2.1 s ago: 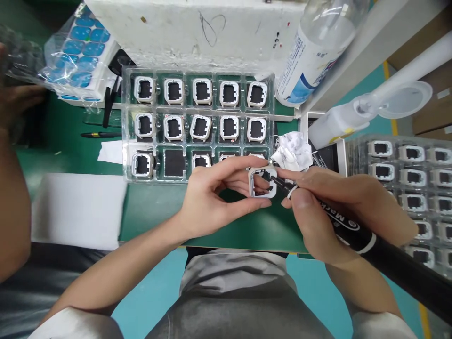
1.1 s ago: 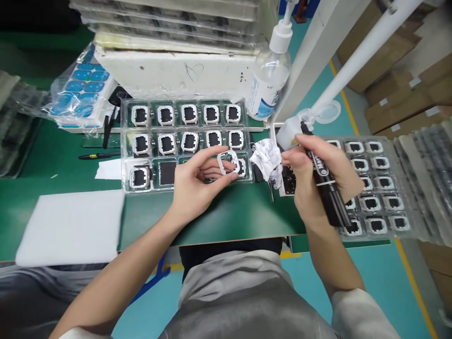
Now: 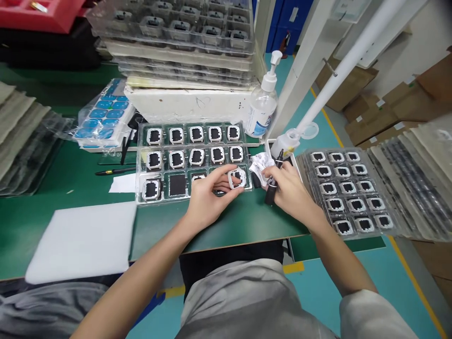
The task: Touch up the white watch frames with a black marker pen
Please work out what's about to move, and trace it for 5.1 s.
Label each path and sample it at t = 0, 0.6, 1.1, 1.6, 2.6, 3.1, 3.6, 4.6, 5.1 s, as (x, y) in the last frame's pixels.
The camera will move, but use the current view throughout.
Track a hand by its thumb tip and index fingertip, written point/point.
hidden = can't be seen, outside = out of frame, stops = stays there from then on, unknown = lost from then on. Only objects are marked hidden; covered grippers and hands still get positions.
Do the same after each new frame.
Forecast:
black marker pen: (274, 181) (304, 170) (319, 176) (316, 160) (312, 135) (322, 141) (318, 137) (307, 136) (340, 153)
crumpled white wiping cloth: (262, 166) (268, 169) (288, 171) (292, 158) (297, 137) (305, 134) (304, 132) (297, 135) (325, 146)
right hand: (274, 187)/(266, 182) (281, 170)/(292, 166) (297, 172)/(307, 171) unknown

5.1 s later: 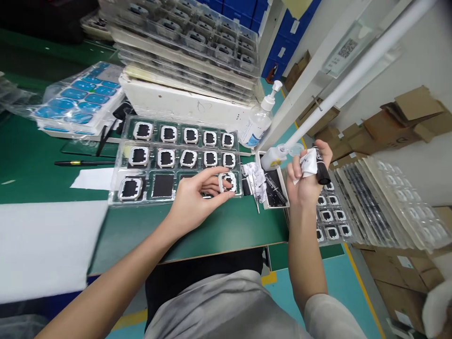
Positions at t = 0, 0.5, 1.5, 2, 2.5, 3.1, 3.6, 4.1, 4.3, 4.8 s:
black marker pen: (321, 169) (320, 179) (302, 177) (271, 189) (260, 194) (251, 198) (267, 191) (283, 183) (276, 185) (282, 177)
white watch frame: (227, 183) (227, 182) (227, 180) (233, 186) (238, 193) (236, 193) (234, 189) (235, 190) (233, 190) (232, 188)
crumpled white wiping cloth: (309, 162) (304, 172) (291, 175) (258, 186) (249, 186) (241, 192) (256, 188) (272, 184) (264, 180) (255, 174)
left hand: (236, 192)/(229, 172) (238, 191)/(229, 172) (235, 192)/(229, 170) (242, 201)/(237, 176) (245, 207)/(244, 181) (239, 202)/(246, 184) (244, 204)/(238, 179) (244, 206)/(240, 179) (242, 207)/(238, 178) (241, 204)/(235, 176)
right hand: (302, 154)/(315, 147) (305, 164)/(310, 162) (285, 164)/(291, 163) (260, 183)/(256, 179) (248, 187)/(243, 180) (238, 194)/(233, 186) unknown

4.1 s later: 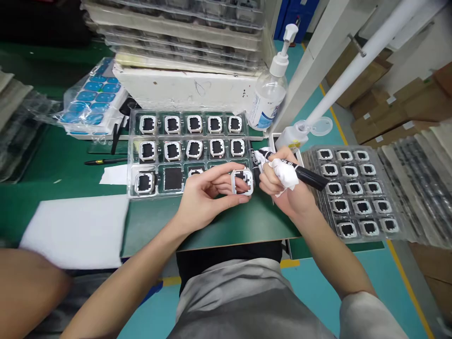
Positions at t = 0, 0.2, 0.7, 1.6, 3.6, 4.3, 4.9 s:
black marker pen: (300, 173) (292, 175) (301, 164) (297, 167) (293, 166) (289, 171) (288, 171)
white watch frame: (242, 182) (239, 183) (237, 180) (176, 219) (172, 171) (169, 176) (169, 176)
white watch frame: (145, 184) (145, 184) (145, 184) (145, 184) (145, 184) (141, 179) (161, 184)
crumpled white wiping cloth: (285, 174) (277, 169) (267, 162) stops
left hand: (251, 201)/(245, 170) (248, 203)/(242, 169) (247, 200)/(239, 167) (183, 266)/(167, 196) (177, 180)/(170, 156) (150, 181)/(142, 170) (155, 171)/(155, 155)
right hand: (275, 162)/(272, 163) (274, 163)/(274, 162) (284, 160)/(287, 147) (285, 161)/(285, 152) (282, 161)/(281, 149) (286, 162)/(280, 141) unknown

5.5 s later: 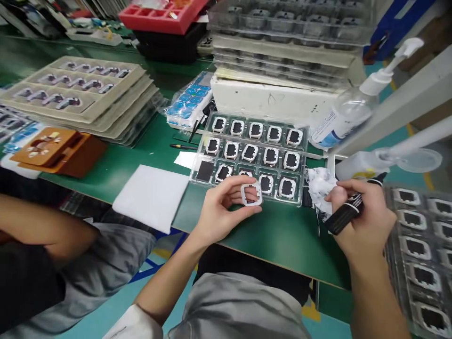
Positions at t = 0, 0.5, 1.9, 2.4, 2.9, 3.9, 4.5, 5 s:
black marker pen: (353, 205) (354, 206) (355, 206) (364, 211) (353, 232) (312, 239) (307, 242) (304, 241)
white watch frame: (251, 194) (251, 192) (244, 191) (240, 185) (267, 197) (267, 204) (269, 202) (271, 207)
left hand: (263, 213)/(254, 182) (263, 218)/(257, 190) (261, 221)/(255, 189) (252, 214)/(253, 186) (272, 223)/(267, 196) (270, 222)/(270, 198) (270, 221)/(271, 201) (271, 221)/(270, 202)
right hand: (334, 191)/(337, 184) (334, 191)/(334, 186) (335, 191)/(333, 192) (338, 192)/(344, 180) (314, 217)/(295, 205) (278, 214)/(284, 218) (274, 214)/(277, 218) (275, 214)/(279, 222)

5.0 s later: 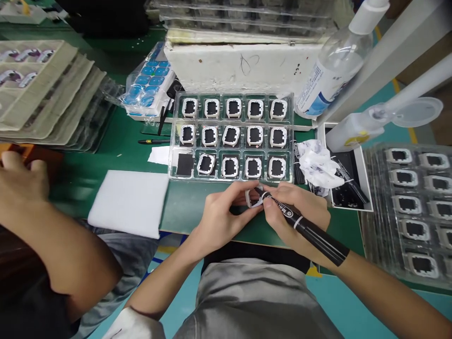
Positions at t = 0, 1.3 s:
black marker pen: (300, 224) (330, 243)
left hand: (264, 207)/(260, 186) (265, 223)/(255, 186)
right hand: (267, 199)/(271, 208) (279, 218)/(285, 219)

